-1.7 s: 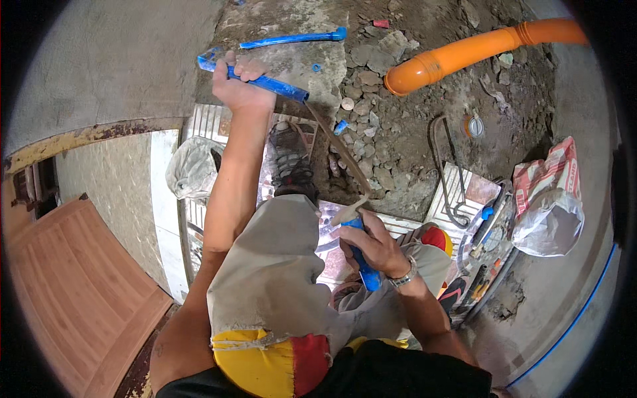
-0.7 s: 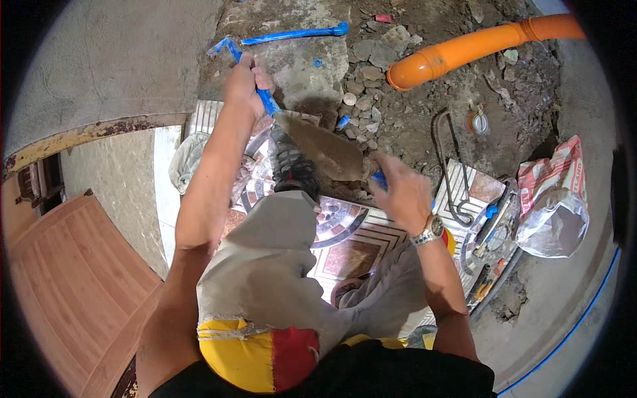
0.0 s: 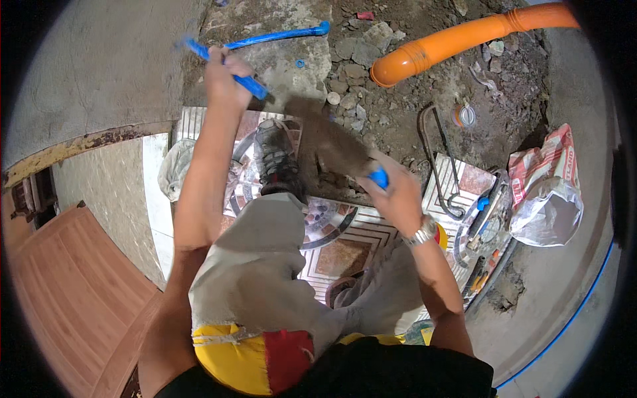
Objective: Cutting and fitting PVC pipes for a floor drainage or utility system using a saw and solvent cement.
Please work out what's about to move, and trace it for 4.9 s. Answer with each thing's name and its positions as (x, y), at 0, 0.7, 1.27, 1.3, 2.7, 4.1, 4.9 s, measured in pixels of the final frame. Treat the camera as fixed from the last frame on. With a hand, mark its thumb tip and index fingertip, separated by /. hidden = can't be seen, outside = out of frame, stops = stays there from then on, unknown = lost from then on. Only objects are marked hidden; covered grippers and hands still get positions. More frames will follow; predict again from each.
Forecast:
blue L-shaped PVC pipe: (225, 67) (227, 79) (186, 40) (178, 36) (240, 19) (245, 28) (245, 30)
trowel with blue handle: (344, 152) (482, 220) (468, 226) (468, 228) (467, 233) (468, 227) (465, 227)
left hand: (223, 48)/(228, 56) (224, 62)/(219, 66) (213, 34)/(213, 34) (211, 25)/(205, 26) (299, 20)/(297, 20) (217, 29)/(243, 18) (284, 46)/(276, 34)
right hand: (366, 179)/(375, 154) (464, 236)/(462, 244) (447, 238)/(453, 246) (447, 239)/(453, 247) (446, 238)/(448, 247) (433, 221)/(438, 222) (440, 232)/(442, 236)

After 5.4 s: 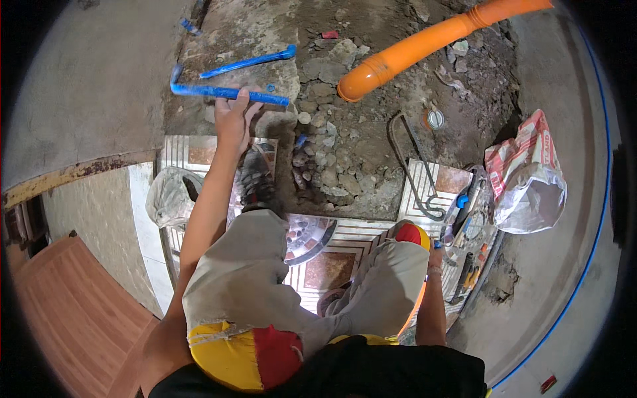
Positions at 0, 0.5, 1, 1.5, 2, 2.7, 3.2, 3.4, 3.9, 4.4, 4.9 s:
blue L-shaped PVC pipe: (221, 93) (343, 186) (327, 179) (312, 174) (236, 112) (231, 115) (243, 119) (241, 116) (238, 118) (248, 125) (244, 123)
metal-frame hacksaw: (413, 165) (413, 165) (413, 165) (413, 165) (415, 163) (420, 153) (305, 143) (298, 125) (292, 126) (293, 113) (280, 117)
left hand: (245, 91)/(240, 86) (335, 178)/(349, 173) (304, 136)/(305, 128) (301, 161)/(295, 140) (254, 102)/(253, 100) (210, 109)/(211, 109) (227, 123)/(222, 122) (230, 116)/(225, 115) (227, 118)/(223, 117) (240, 129)/(234, 128) (232, 124)/(225, 124)
right hand: (431, 242)/(434, 245) (349, 187)/(329, 188) (327, 201)/(325, 185) (313, 184)/(314, 174) (420, 204)/(438, 195) (426, 209)/(430, 201) (322, 188)/(326, 186) (313, 172)/(316, 173) (302, 166)/(307, 166) (307, 156)/(311, 154) (296, 158)/(302, 159)

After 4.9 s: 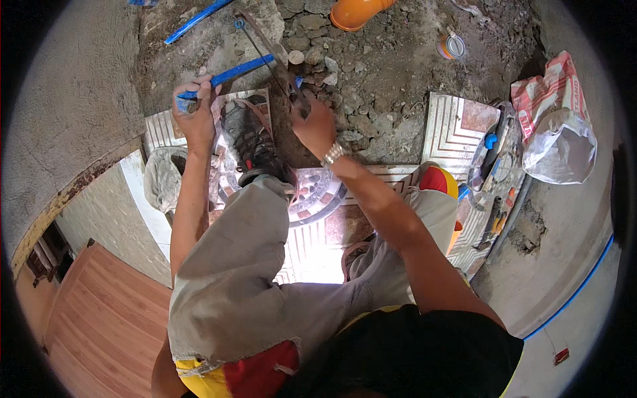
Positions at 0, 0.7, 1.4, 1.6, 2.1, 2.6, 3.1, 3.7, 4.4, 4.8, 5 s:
metal-frame hacksaw: (270, 61) (266, 50) (270, 43) (274, 45) (265, 51) (269, 40) (263, 45) (276, 52) (269, 51) (281, 39) (269, 57)
left hand: (209, 83)/(201, 85) (208, 80)/(198, 82) (206, 67)/(200, 71) (208, 66)/(205, 70) (209, 72)/(193, 69) (212, 69)/(202, 69) (205, 70)/(197, 71) (218, 69)/(207, 69) (208, 67)/(200, 71) stops
right hand: (295, 103)/(303, 103) (290, 104)/(298, 103) (295, 97)/(300, 99) (296, 87)/(303, 86) (291, 97)/(300, 94) (289, 89)/(296, 88) (287, 96)/(294, 93) (296, 100)/(304, 97) (290, 96)/(296, 95) (292, 93)/(299, 93) (296, 106)/(301, 109)

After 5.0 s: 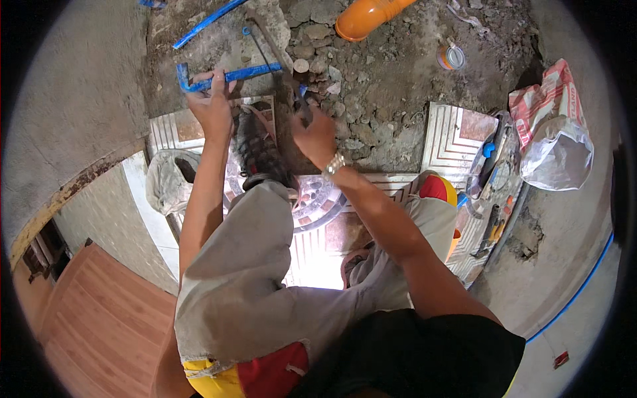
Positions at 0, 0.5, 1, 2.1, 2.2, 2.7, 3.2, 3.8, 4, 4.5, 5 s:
blue L-shaped PVC pipe: (229, 77) (235, 70) (233, 68) (228, 70) (226, 71) (234, 64) (226, 68) (229, 64) stops
metal-frame hacksaw: (276, 66) (289, 46) (294, 45) (289, 50) (286, 59) (298, 37) (283, 51) (288, 47) (283, 44) (288, 47) (291, 43)
left hand: (219, 73)/(212, 75) (226, 66)/(221, 65) (224, 61)/(225, 64) (223, 68)/(212, 66) (220, 69)/(209, 68) (228, 63)/(217, 63) (224, 67)/(212, 65) (220, 61)/(211, 64) (224, 61)/(211, 59) (224, 62)/(214, 63) (230, 63)/(218, 61)
right hand: (300, 114)/(305, 117) (306, 91)/(313, 84) (305, 94)/(307, 98) (303, 98)/(307, 99) (304, 106)/(309, 106) (299, 92)/(302, 94) (296, 103)/(300, 106) (298, 97)/(304, 94) (298, 94)/(304, 94) (299, 100)/(304, 98) (297, 92)/(301, 94)

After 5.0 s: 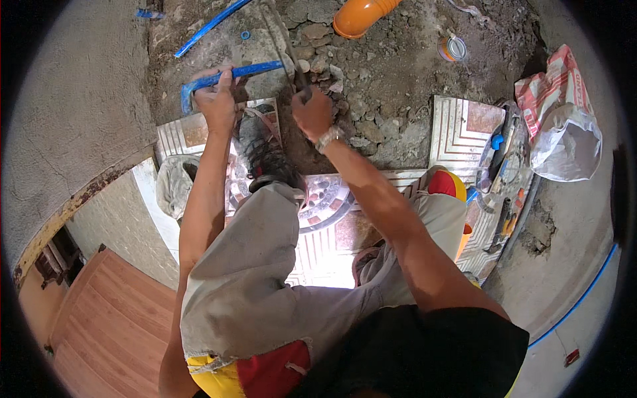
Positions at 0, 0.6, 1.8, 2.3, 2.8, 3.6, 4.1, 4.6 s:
blue L-shaped PVC pipe: (229, 74) (233, 69) (228, 75) (239, 76) (275, 93) (387, 78) (372, 34) (356, 28)
blue straight PVC pipe with elbow fitting: (217, 20) (217, 20) (217, 20) (217, 20) (217, 20) (217, 20) (213, 29) (189, 126)
metal-frame hacksaw: (284, 49) (285, 42) (274, 54) (478, 89) (480, 115) (457, 101) stops
left hand: (228, 72)/(217, 71) (228, 64)/(216, 68) (224, 66)/(214, 70) (243, 68)/(236, 69) (284, 91)/(287, 83) (283, 69)/(293, 52) (227, 22)/(222, 14) (193, 82)/(206, 77)
right hand: (297, 96)/(301, 98) (299, 92)/(303, 90) (287, 100)/(293, 96) (427, 97)/(419, 100) (462, 152)/(469, 148) (373, 100)/(374, 97) (380, 70)/(386, 55) (375, 55)/(377, 41)

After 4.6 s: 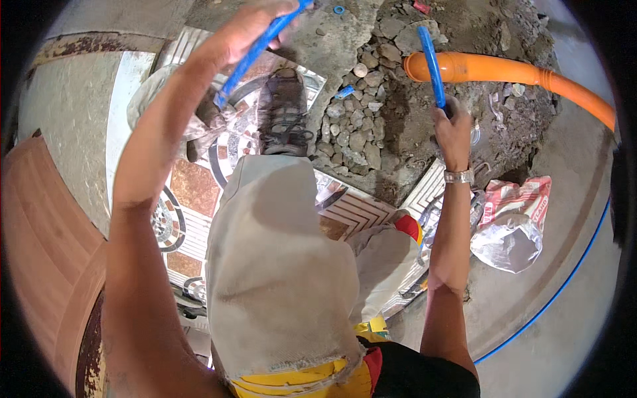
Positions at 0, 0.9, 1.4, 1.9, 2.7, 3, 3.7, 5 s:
blue L-shaped PVC pipe: (436, 80) (385, 55) (375, 51) (371, 48) (381, 133) (388, 153) (393, 120) (291, 105)
blue straight PVC pipe with elbow fitting: (261, 46) (287, 65) (287, 69) (285, 72) outside outside outside outside
left hand: (293, 9)/(301, 16) (310, 40)/(305, 55) (308, 44)/(302, 63) (307, 43)/(302, 63) outside outside outside outside
right hand: (436, 109)/(440, 99) (395, 74)/(399, 53) (376, 61)/(372, 35) (374, 61)/(368, 34) (378, 127)/(380, 108) (388, 143)/(393, 128) (393, 115)/(395, 102) (299, 119)/(296, 109)

